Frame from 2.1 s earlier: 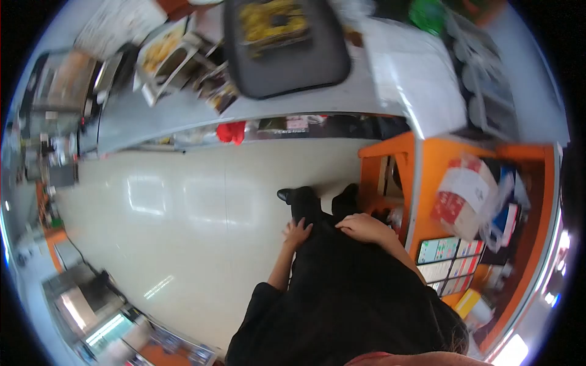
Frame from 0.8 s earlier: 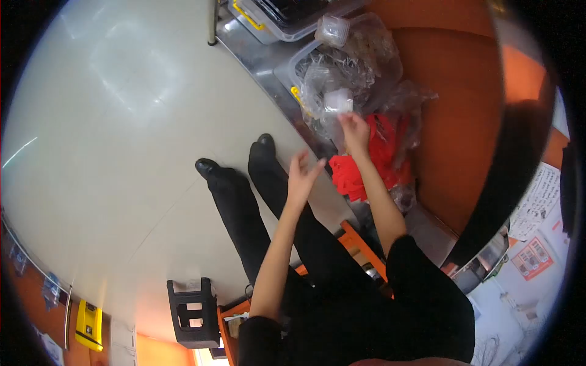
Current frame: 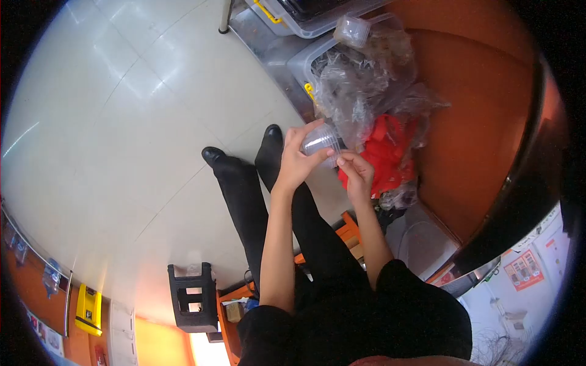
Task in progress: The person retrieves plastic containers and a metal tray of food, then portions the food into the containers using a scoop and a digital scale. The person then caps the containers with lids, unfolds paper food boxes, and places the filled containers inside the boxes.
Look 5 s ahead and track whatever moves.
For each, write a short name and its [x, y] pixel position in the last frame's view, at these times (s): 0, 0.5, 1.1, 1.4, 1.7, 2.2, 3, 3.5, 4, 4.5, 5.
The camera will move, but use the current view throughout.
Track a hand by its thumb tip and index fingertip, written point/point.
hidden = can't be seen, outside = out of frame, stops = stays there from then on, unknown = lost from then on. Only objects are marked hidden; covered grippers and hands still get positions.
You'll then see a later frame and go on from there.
stack of clear plastic containers: [320, 142] [285, 131] [351, 96] [351, 96] [351, 96] [351, 96] hidden hidden hidden hidden hidden
small clear plastic container: hidden [405, 140] hidden hidden hidden [416, 87] outside [462, 270] hidden hidden hidden
small clear plastic container: hidden [405, 140] hidden hidden hidden [416, 87] outside [462, 270] hidden hidden hidden
clear plastic lids: hidden hidden hidden hidden hidden hidden [355, 333] [476, 311] hidden hidden hidden
left hand: [332, 153]/[319, 122] [300, 132]/[275, 119] [291, 177]/[286, 162] [272, 160]/[266, 150] [279, 159]/[274, 150] [286, 165]/[283, 159] outside/[411, 357] [493, 345]/[507, 327] unknown
right hand: [339, 161]/[339, 153] [413, 159]/[412, 156] [392, 56]/[399, 52] [386, 51]/[395, 48] [381, 54]/[391, 52] [422, 71]/[434, 71] outside [478, 268]/[478, 261] unknown

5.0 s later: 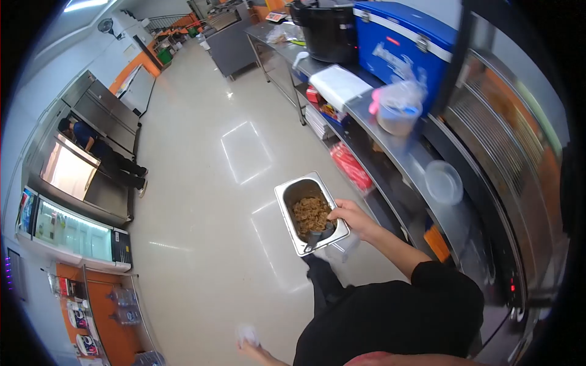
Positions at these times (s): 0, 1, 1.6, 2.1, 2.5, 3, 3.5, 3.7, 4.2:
metal tray of shredded food: [311, 213] [254, 38] [265, 27] [268, 22] stops
small clear plastic container: [345, 245] [264, 53] [265, 30] [266, 16] [256, 15] stops
small clear plastic container: [345, 245] [254, 42] [256, 20] [258, 8] [254, 9] stops
clear plastic lids: [247, 336] [221, 86] [230, 39] [257, 27] stops
left hand: [245, 338]/[236, 338] [217, 82]/[216, 85] [228, 37]/[227, 38] [258, 26]/[258, 25] [254, 14]/[259, 13] stops
right hand: [331, 218]/[324, 213] [258, 37]/[258, 38] [264, 26]/[265, 27] [266, 8]/[265, 10] [253, 10]/[254, 11] [257, 15]/[260, 15] [256, 13]/[262, 12] [256, 15]/[262, 15] [254, 16]/[258, 15]

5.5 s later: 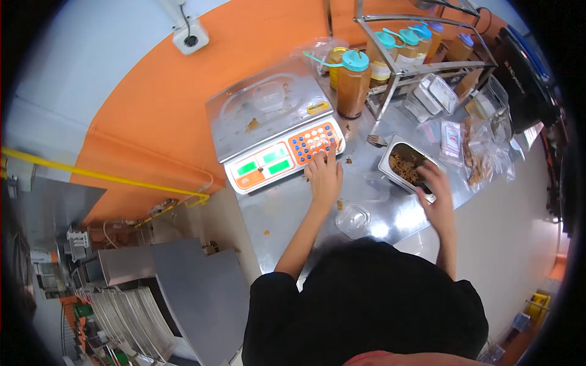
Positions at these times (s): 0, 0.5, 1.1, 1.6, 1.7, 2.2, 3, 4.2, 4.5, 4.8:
metal tray of shredded food: [411, 167] [411, 167] [411, 167] [396, 168] [393, 167] [369, 174] [311, 189] [335, 195] [331, 190] [323, 191]
gray measuring scoop: [420, 174] [420, 174] [423, 176] [387, 165] [382, 164] [370, 156] [271, 72] [321, 197] [324, 191] [330, 181]
left hand: [339, 166]/[333, 144] [342, 153]/[332, 132] [346, 151]/[340, 136] [367, 167]/[369, 160] [364, 170]/[365, 161] [339, 187]/[339, 174] [285, 217]/[282, 207] [308, 215]/[305, 200] [303, 209]/[302, 194] [292, 212]/[289, 200]
right hand: [419, 191]/[423, 170] [434, 196]/[438, 183] [430, 186]/[437, 183] [395, 170]/[401, 169] [391, 168]/[396, 169] [393, 155]/[395, 159] [284, 87]/[286, 83] [334, 194]/[336, 193] [341, 186]/[341, 186] [348, 177]/[345, 175]

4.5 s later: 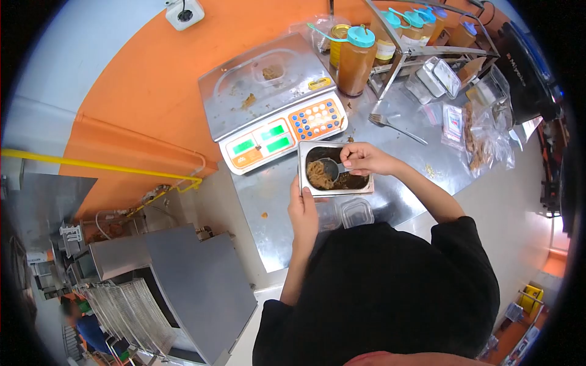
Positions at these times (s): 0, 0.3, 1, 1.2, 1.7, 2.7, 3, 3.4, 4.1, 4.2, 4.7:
metal tray of shredded food: [336, 168] [327, 169] [318, 170] stops
gray measuring scoop: [327, 169] [334, 158] [269, 54] [274, 51] [265, 40] [263, 54] [264, 51] [306, 61] [462, 120] [463, 132] [405, 124]
small clear plastic container: [272, 73] [272, 73] [272, 73] [272, 73] [272, 73] [272, 73] [272, 73] [272, 73] [402, 161] [404, 170] [398, 163]
left hand: [308, 188]/[305, 172] [295, 192]/[291, 179] [287, 199]/[284, 186] [287, 199]/[285, 187] [285, 199]/[282, 187] [236, 153]/[209, 140] [227, 159]/[196, 150] [261, 84]/[222, 69] [402, 177]/[410, 135] [407, 185]/[413, 147] [339, 228]/[337, 209]
right hand: [347, 164]/[346, 164] [355, 155]/[352, 153] [282, 47]/[289, 46] [285, 46]/[291, 47] [294, 36]/[295, 41] [287, 64]/[282, 59] [283, 56]/[281, 59] [346, 70]/[341, 76] [478, 153]/[473, 146] [475, 163]/[472, 156] [428, 148]/[424, 141]

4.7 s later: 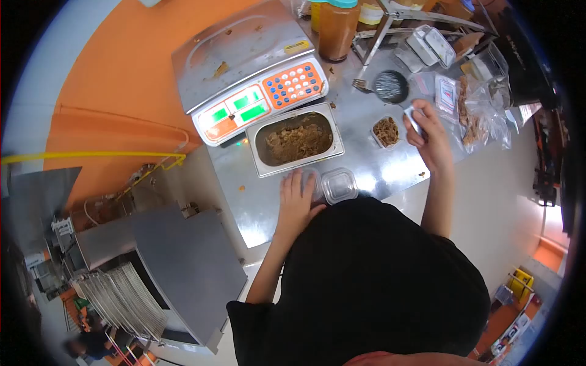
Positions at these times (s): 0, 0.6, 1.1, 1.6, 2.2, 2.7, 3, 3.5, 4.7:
metal tray of shredded food: [295, 139] [295, 139] [295, 139] [299, 140] [284, 138] [277, 134] [282, 133] [279, 135] [291, 129]
gray measuring scoop: [391, 87] [306, 129] [299, 130] [283, 147] [292, 134] [289, 112] [259, 43] [247, 30] [302, 112]
small clear plastic container: [307, 184] [225, 91] [243, 47] stops
left hand: [320, 200]/[316, 180] [227, 109]/[224, 106] [252, 132]/[240, 114] [265, 150]/[252, 132] [255, 150]/[230, 136] [252, 152]/[228, 139] [260, 155]/[236, 141] [261, 156]/[238, 145] [253, 72]/[206, 48]
right hand: [418, 114]/[413, 106] [333, 138]/[329, 130] [303, 147]/[304, 146] [300, 143]/[300, 144] [327, 132]/[319, 128] [325, 110]/[318, 109] [298, 41]/[295, 44] [268, 38]/[266, 33] [333, 126]/[327, 121]

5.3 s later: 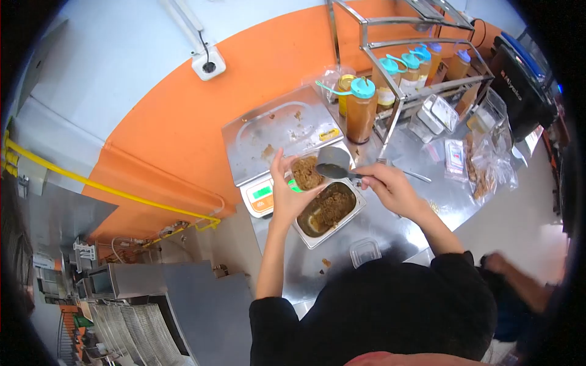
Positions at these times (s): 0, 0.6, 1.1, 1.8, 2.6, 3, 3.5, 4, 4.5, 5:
gray measuring scoop: [333, 162] [330, 203] [322, 203] [323, 218] [343, 192] [347, 193] [355, 190] [349, 145] [339, 183] [355, 196]
small clear plastic container: [306, 173] [329, 213] [311, 220] [322, 218] [288, 138] [290, 137] [290, 137] [324, 159] [334, 184] [346, 199]
left hand: [325, 187]/[281, 151] [346, 225]/[307, 185] [328, 228]/[281, 201] [338, 229]/[300, 200] [300, 147]/[264, 120] [232, 188]/[197, 159] [278, 162]/[252, 122] [334, 172]/[304, 130] [349, 199]/[312, 154] [357, 214]/[322, 170]
right hand: [370, 188]/[358, 175] [359, 198]/[351, 203] [353, 210]/[345, 204] [348, 217]/[342, 218] [374, 195]/[363, 198] [376, 198]/[366, 199] [384, 196]/[374, 199] [373, 174]/[369, 159] [380, 195]/[364, 185] [387, 210]/[376, 196]

